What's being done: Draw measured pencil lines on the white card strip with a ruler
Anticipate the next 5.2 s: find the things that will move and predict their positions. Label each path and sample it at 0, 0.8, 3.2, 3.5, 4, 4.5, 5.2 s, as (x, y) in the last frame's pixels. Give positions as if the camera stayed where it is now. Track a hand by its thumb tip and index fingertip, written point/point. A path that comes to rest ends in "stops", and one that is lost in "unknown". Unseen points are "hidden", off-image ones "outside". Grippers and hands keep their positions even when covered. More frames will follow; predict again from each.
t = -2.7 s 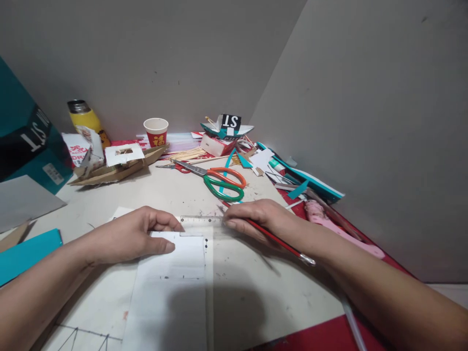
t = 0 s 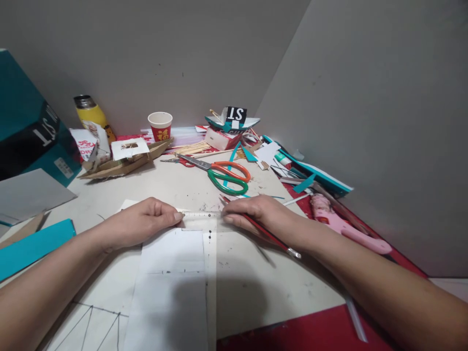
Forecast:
left hand: (194, 217)/(179, 238) (179, 206)/(180, 206) (163, 196)/(153, 207) (167, 208)/(152, 222) (165, 211)/(152, 224) (154, 194)/(146, 205) (165, 198)/(154, 210)
right hand: (225, 217)/(229, 228) (224, 220)/(227, 226) (224, 219)/(224, 223) (228, 218)/(224, 223) (229, 215)/(224, 219) unknown

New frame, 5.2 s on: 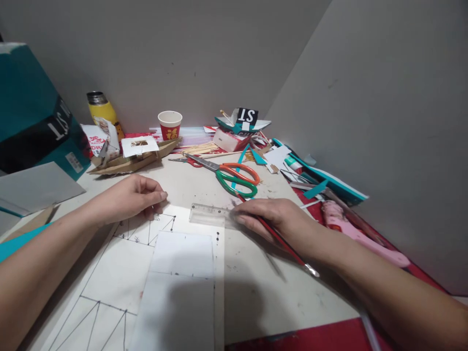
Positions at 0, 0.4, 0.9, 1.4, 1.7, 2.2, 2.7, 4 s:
clear plastic ruler: (216, 216) (217, 224) (214, 223) (186, 208) (181, 210) (181, 210) (181, 209) (224, 223)
red and black pencil: (275, 234) (278, 239) (284, 241) (230, 218) (223, 220) (220, 219) (219, 219) (291, 242)
left hand: (174, 196)/(162, 208) (178, 200)/(166, 212) (166, 185)/(157, 194) (168, 189)/(161, 197) (168, 202)/(161, 202) (165, 199)/(158, 202) (166, 200)/(158, 203) (196, 216)/(196, 223)
right hand: (241, 217)/(232, 218) (238, 223)/(233, 228) (236, 221)/(238, 236) (202, 210)/(209, 220) (197, 211)/(201, 220) (196, 211)/(201, 221) (195, 211)/(202, 221) (249, 225)/(239, 230)

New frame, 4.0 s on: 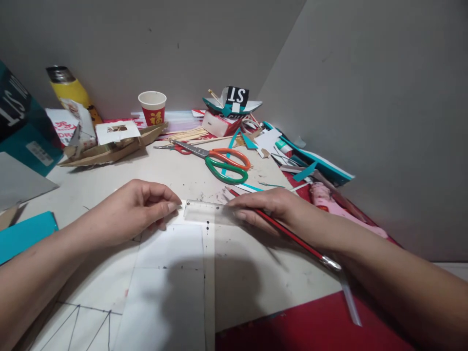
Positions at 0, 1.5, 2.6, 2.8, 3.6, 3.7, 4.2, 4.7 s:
red and black pencil: (280, 227) (276, 235) (267, 233) (267, 231) (257, 236) (255, 237) (253, 237) (251, 238)
left hand: (182, 207)/(182, 215) (192, 203)/(192, 205) (204, 201)/(189, 220) (203, 199)/(187, 217) (194, 216)/(193, 220) (193, 214)/(192, 220) (191, 211)/(189, 220) (186, 214)/(189, 221)
right hand: (238, 213)/(228, 218) (236, 219)/(229, 225) (229, 222)/(216, 219) (229, 221)/(215, 217) (221, 223)/(207, 216) (220, 224)/(206, 215) (219, 222)/(205, 213) (218, 222)/(205, 217)

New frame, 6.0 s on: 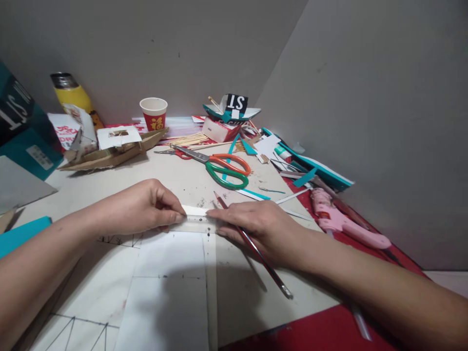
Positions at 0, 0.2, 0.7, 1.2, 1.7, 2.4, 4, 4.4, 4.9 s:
clear plastic ruler: (205, 224) (205, 225) (232, 228) (229, 230) (230, 229) (230, 229) (207, 199) (189, 194) (187, 199)
red and black pencil: (252, 246) (248, 243) (243, 283) (234, 263) (231, 261) (231, 263) (313, 214) (293, 206) (247, 209)
left hand: (184, 222)/(179, 234) (184, 222)/(180, 234) (181, 223)/(181, 233) (179, 223)/(181, 233) (177, 222)/(181, 233) (177, 223)/(180, 232) (170, 199)/(170, 205) (146, 169)/(150, 179) (126, 173)/(123, 184)
right hand: (219, 229)/(206, 220) (221, 230)/(206, 215) (198, 256)/(176, 256) (193, 244)/(185, 254) (192, 242)/(184, 251) (195, 243)/(185, 254) (254, 171)/(225, 167) (225, 188)/(221, 192) (208, 196)/(200, 201)

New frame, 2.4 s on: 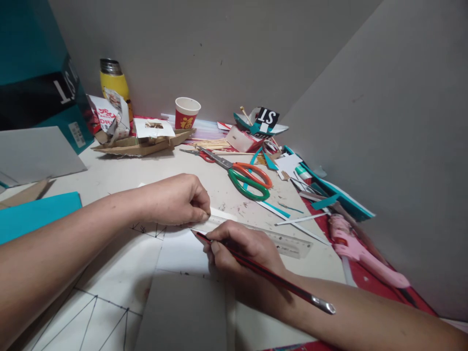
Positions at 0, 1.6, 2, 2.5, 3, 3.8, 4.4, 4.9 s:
clear plastic ruler: (260, 235) (246, 201) (232, 193) (217, 198) (208, 204) stops
red and black pencil: (259, 269) (379, 233) (346, 222) (282, 218) (262, 220) (261, 221) stops
left hand: (202, 220)/(203, 230) (207, 194)/(205, 201) (199, 159)/(199, 170) (169, 160)/(161, 171) (161, 172)/(145, 178) (163, 175)/(149, 183) (165, 175)/(148, 186) (166, 176)/(151, 186)
right hand: (219, 243)/(209, 252) (309, 180)/(272, 172) (267, 193)/(260, 197) (240, 198)/(230, 202) (228, 205)/(218, 208) (228, 206)/(219, 210) (227, 206)/(218, 209) (226, 209)/(219, 213)

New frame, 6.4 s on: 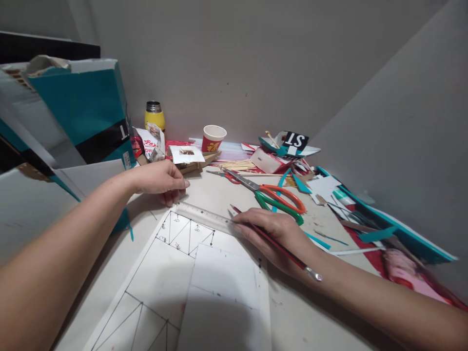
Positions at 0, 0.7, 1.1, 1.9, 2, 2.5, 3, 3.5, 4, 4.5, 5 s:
clear plastic ruler: (219, 222) (216, 222) (214, 222) (249, 247) (247, 248) (251, 248) (251, 248) (254, 250) (253, 251) (289, 233) (314, 264)
red and black pencil: (273, 242) (266, 241) (264, 240) (337, 278) (335, 279) (333, 282) (342, 283) (346, 286) (337, 283) (439, 284) outside
left hand: (195, 191)/(181, 196) (194, 194)/(182, 197) (194, 194)/(181, 198) (210, 200)/(196, 208) (220, 212)/(200, 215) (230, 230)/(206, 229) (223, 233)/(213, 236) (228, 238)/(213, 238) (224, 237)/(211, 240) (220, 194)/(211, 205) (248, 204)/(235, 208)
right hand: (239, 225)/(230, 230) (233, 226)/(225, 231) (232, 224)/(224, 229) (279, 247)/(268, 254) (275, 251)/(265, 258) (275, 252)/(264, 257) (280, 251)/(267, 257) (280, 252)/(269, 258) (278, 252)/(268, 259) (329, 247)/(322, 252) (359, 295)/(346, 291)

